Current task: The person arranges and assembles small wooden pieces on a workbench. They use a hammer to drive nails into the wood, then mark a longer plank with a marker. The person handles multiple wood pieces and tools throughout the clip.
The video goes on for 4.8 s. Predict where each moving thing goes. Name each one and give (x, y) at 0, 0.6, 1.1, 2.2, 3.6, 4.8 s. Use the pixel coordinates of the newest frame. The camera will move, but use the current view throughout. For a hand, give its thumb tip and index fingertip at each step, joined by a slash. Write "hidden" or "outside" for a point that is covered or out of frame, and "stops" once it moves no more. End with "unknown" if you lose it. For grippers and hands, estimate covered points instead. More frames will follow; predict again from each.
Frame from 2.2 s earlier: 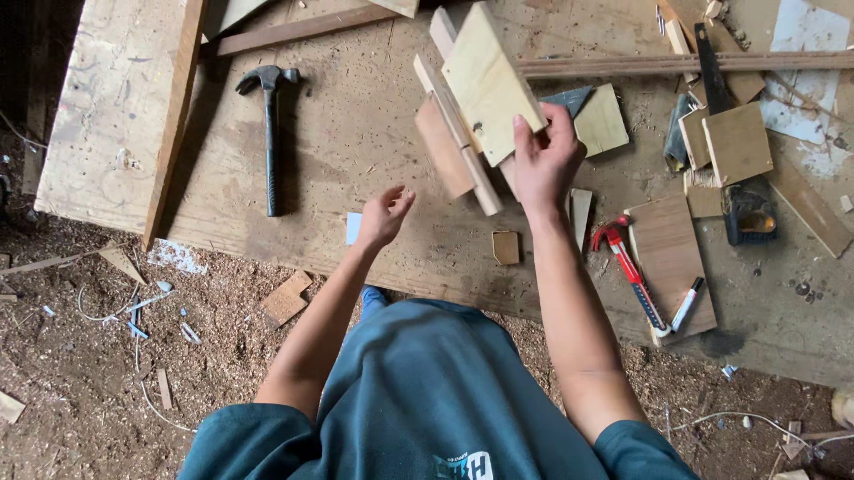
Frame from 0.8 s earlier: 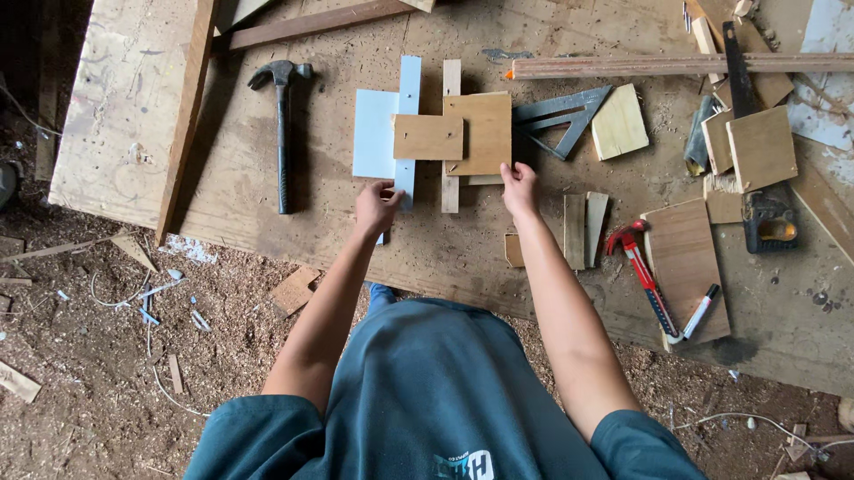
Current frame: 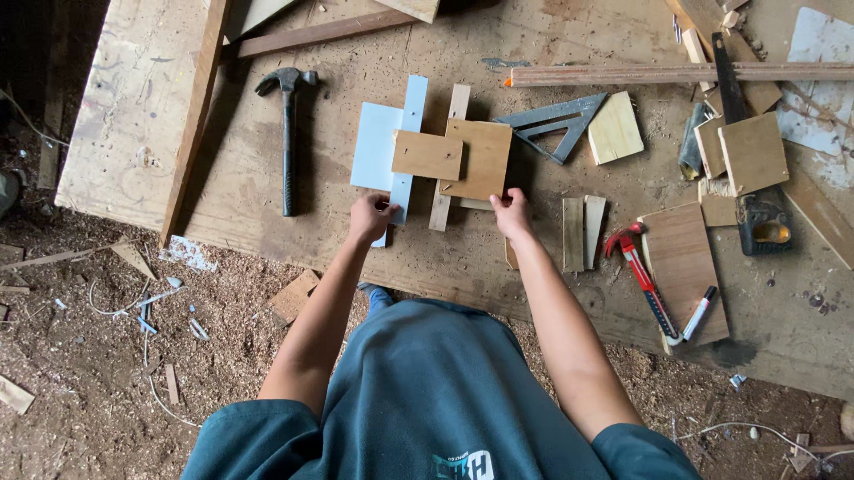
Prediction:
nailed wooden assembly of panels and strips: (430, 155) (430, 151) (432, 146) (476, 156) (471, 170) (476, 164)
left hand: (396, 205)/(390, 199) (401, 206)/(395, 200) (404, 199)/(399, 195) (408, 151)/(415, 135) (403, 185)/(365, 135) (400, 186)/(390, 164)
right hand: (492, 194)/(504, 190) (501, 187)/(512, 185) (507, 212)/(518, 210) (533, 180)/(550, 158) (549, 187)/(556, 170) (557, 174)/(576, 149)

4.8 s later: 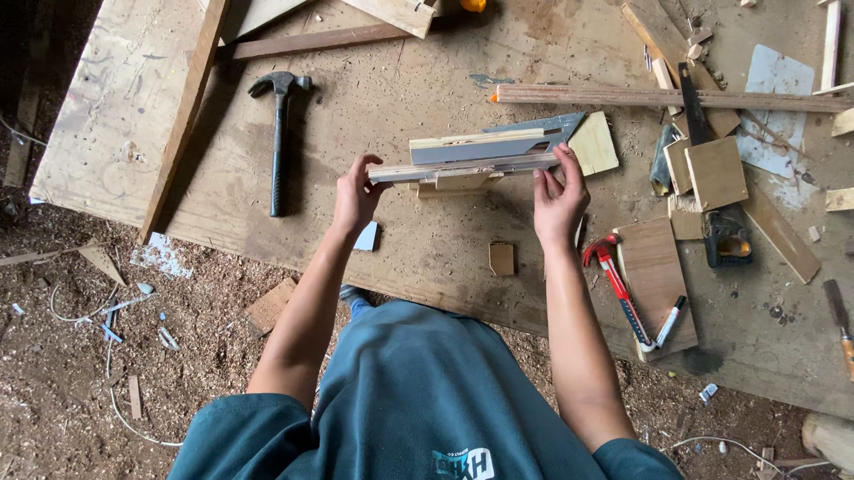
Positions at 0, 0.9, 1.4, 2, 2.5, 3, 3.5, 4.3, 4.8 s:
nailed wooden assembly of panels and strips: (464, 163) (471, 163) (474, 161) (460, 167) (430, 182) (449, 180) stops
small square tile, pale blue on one side: (366, 236) (366, 236) (366, 236) (366, 236) (366, 236) (410, 242) (481, 231) (608, 254) (625, 246)
small brown tile with clipped corner: (502, 259) (502, 259) (502, 259) (502, 259) (502, 259) (526, 265) (563, 270) (583, 252) (587, 237)
short pale wood strip: (574, 232) (574, 232) (574, 232) (574, 232) (574, 232) (574, 232) (574, 232) (609, 233) (614, 241)
left hand: (391, 181)/(381, 159) (390, 186)/(385, 170) (389, 187)/(387, 173) (382, 171)/(384, 167) (360, 207)/(363, 194) (379, 257)/(367, 232) (394, 210)/(388, 200) (517, 244)/(514, 234) (516, 232)/(511, 223)
right hand: (540, 174)/(557, 150) (530, 178)/(560, 145) (524, 187)/(562, 151) (553, 152)/(548, 148) (505, 186)/(511, 172) (499, 279)/(514, 248) (520, 260)/(528, 256) (552, 265)/(582, 257) (544, 255)/(559, 261)

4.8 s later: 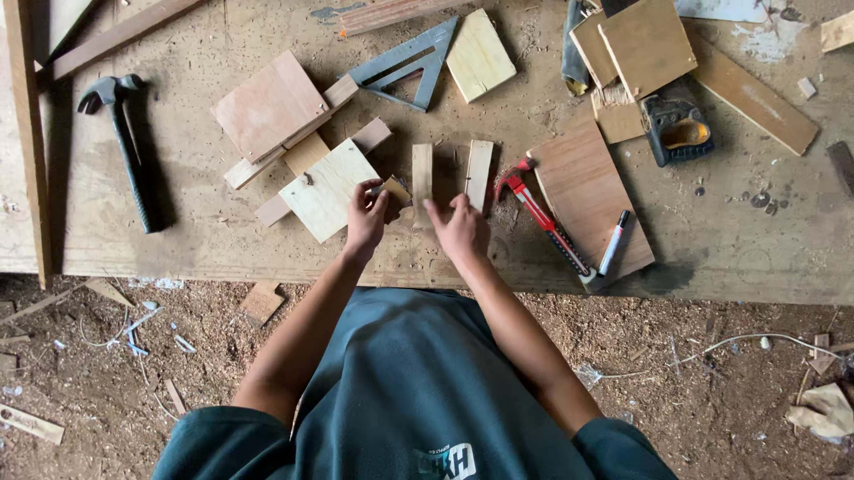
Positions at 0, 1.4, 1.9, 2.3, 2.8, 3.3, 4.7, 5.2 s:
small square tile, pale blue on one side: (384, 203) (401, 204) (403, 206) (400, 209) (398, 210) (402, 208) (458, 267) (581, 170)
small brown tile with clipped corner: (396, 191) (460, 175) (456, 174) (463, 183) (465, 180) (457, 179) (461, 157) (461, 157)
short pale wood strip: (478, 175) (451, 213) (469, 199) stops
short darker wood strip: (422, 184) (423, 160) stops
left hand: (384, 191)/(381, 181) (397, 194)/(395, 203) (397, 198)/(398, 203) (395, 200)/(396, 206) (393, 200)/(395, 205) (397, 201)/(398, 204) (441, 253)/(442, 251) (536, 173)/(531, 176)
right hand: (430, 206)/(454, 207) (459, 196)/(477, 198) (443, 192)/(477, 163) (453, 203)/(485, 179) (454, 195)/(483, 167) (450, 198)/(472, 171) (455, 282)/(457, 267) (597, 242)/(603, 234)

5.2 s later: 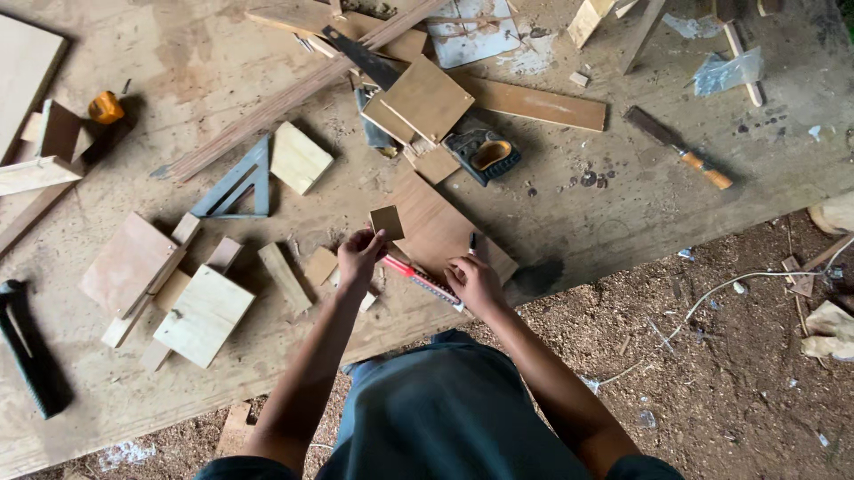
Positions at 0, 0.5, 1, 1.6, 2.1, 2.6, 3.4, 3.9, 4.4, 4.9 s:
small square tile, pale blue on one side: (387, 223) (413, 161) stops
long thin plank, tan with a pale blue back: (526, 101) (526, 101) (526, 101) (502, 102) (491, 110) (544, 75) (537, 91) (516, 91) (403, 107) (343, 123)
left hand: (381, 233)/(382, 236) (402, 207)/(406, 226) (460, 190)/(458, 200) (516, 154)/(508, 157) (502, 160)/(495, 166) (537, 133)/(534, 142) (532, 161)/(528, 166) (544, 157)/(544, 160) (464, 195)/(464, 194) (397, 229)/(393, 218)
right hand: (448, 273)/(451, 263) (467, 200)/(469, 193) (484, 192)/(487, 184) (534, 147)/(549, 114) (541, 145)/(549, 106) (618, 142)/(639, 113) (563, 177)/(584, 165) (589, 158)/(552, 184) (507, 189)/(484, 189) (400, 213)/(397, 213)

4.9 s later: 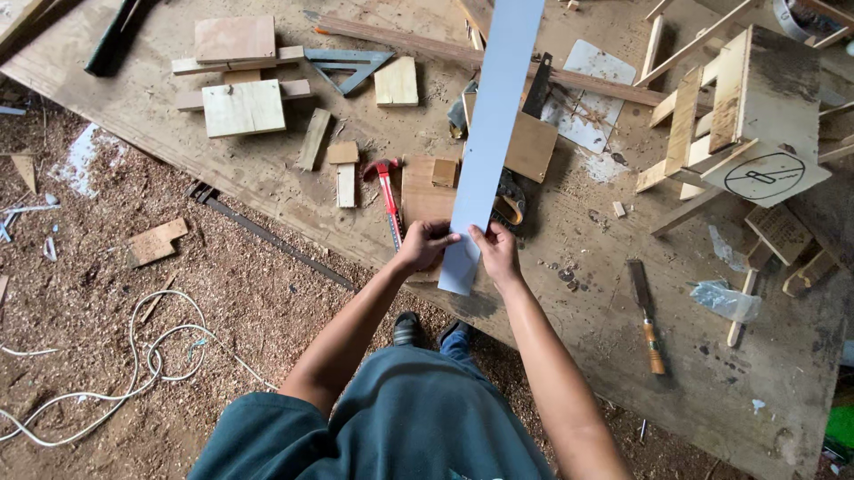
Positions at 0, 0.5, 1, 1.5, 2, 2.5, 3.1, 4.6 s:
nailed wooden assembly of panels and strips: (240, 76) (240, 76) (240, 76) (240, 76) (240, 76) (269, 116) (254, 96) (204, 46)
long thin plank, tan with a pale blue back: (491, 127) (377, 93) (247, 64) (230, 26) (223, 5) (184, 14) (183, 18) (459, 174)
red claw hammer: (390, 203) (390, 203) (390, 203) (390, 203) (390, 203) (390, 203) (390, 203) (438, 239)
reddish-brown plywood board: (427, 203) (427, 203) (427, 203) (427, 203) (427, 203) (427, 203) (427, 203) (478, 247)
left hand: (457, 237)/(460, 227) (412, 183)/(411, 183) (293, 168)/(300, 164) (245, 132)/(220, 109) (241, 136)/(215, 92) (213, 139)/(195, 94) (198, 138)/(192, 95) (391, 227)/(401, 186)
right hand: (472, 228)/(469, 225) (398, 198)/(404, 195) (302, 154)/(312, 141) (264, 127)/(271, 142) (259, 113)/(257, 119) (289, 164)/(299, 168) (266, 133)/(281, 131) (440, 245)/(459, 237)

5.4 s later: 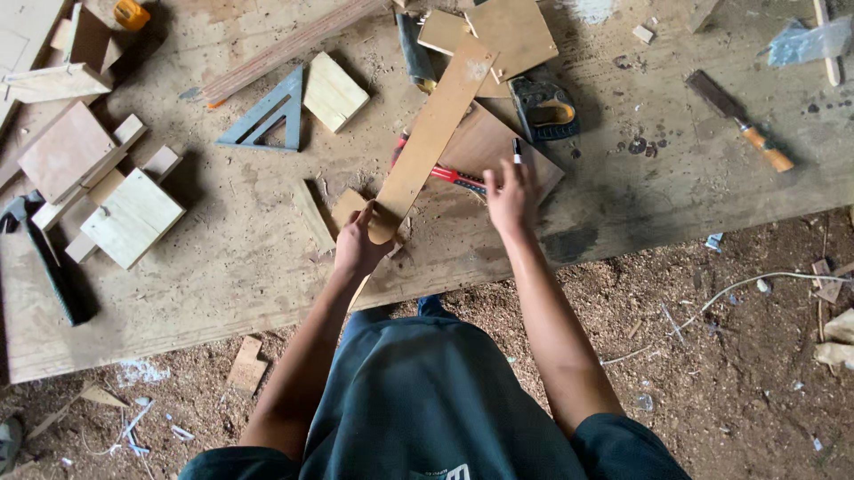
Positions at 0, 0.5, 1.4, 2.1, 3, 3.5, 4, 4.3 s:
small brown tile with clipped corner: (348, 207) (348, 207) (351, 217) (298, 234) stops
short pale wood strip: (398, 241) (398, 241) (387, 250) (345, 258) stops
long thin plank, tan with a pale blue back: (424, 149) (344, 192) (264, 230) (244, 245) (234, 233) (267, 263) (265, 256) (263, 245)
white marker with black cap: (516, 155) (503, 159) (352, 238) (329, 241) (315, 256) (321, 261) (324, 263) (330, 258)
left hand: (392, 242)/(371, 198) (316, 266)/(294, 226) (240, 298)/(218, 255) (225, 301)/(205, 265) (222, 275)/(217, 270) (238, 284)/(239, 275) (258, 286)/(235, 251) (255, 276)/(227, 248)
right hand: (486, 173)/(504, 159) (505, 173)/(512, 174) (351, 246)/(363, 234) (323, 245)/(336, 244) (310, 261)/(319, 257) (316, 266)/(328, 261) (327, 271)/(335, 273) (331, 264)/(341, 266)

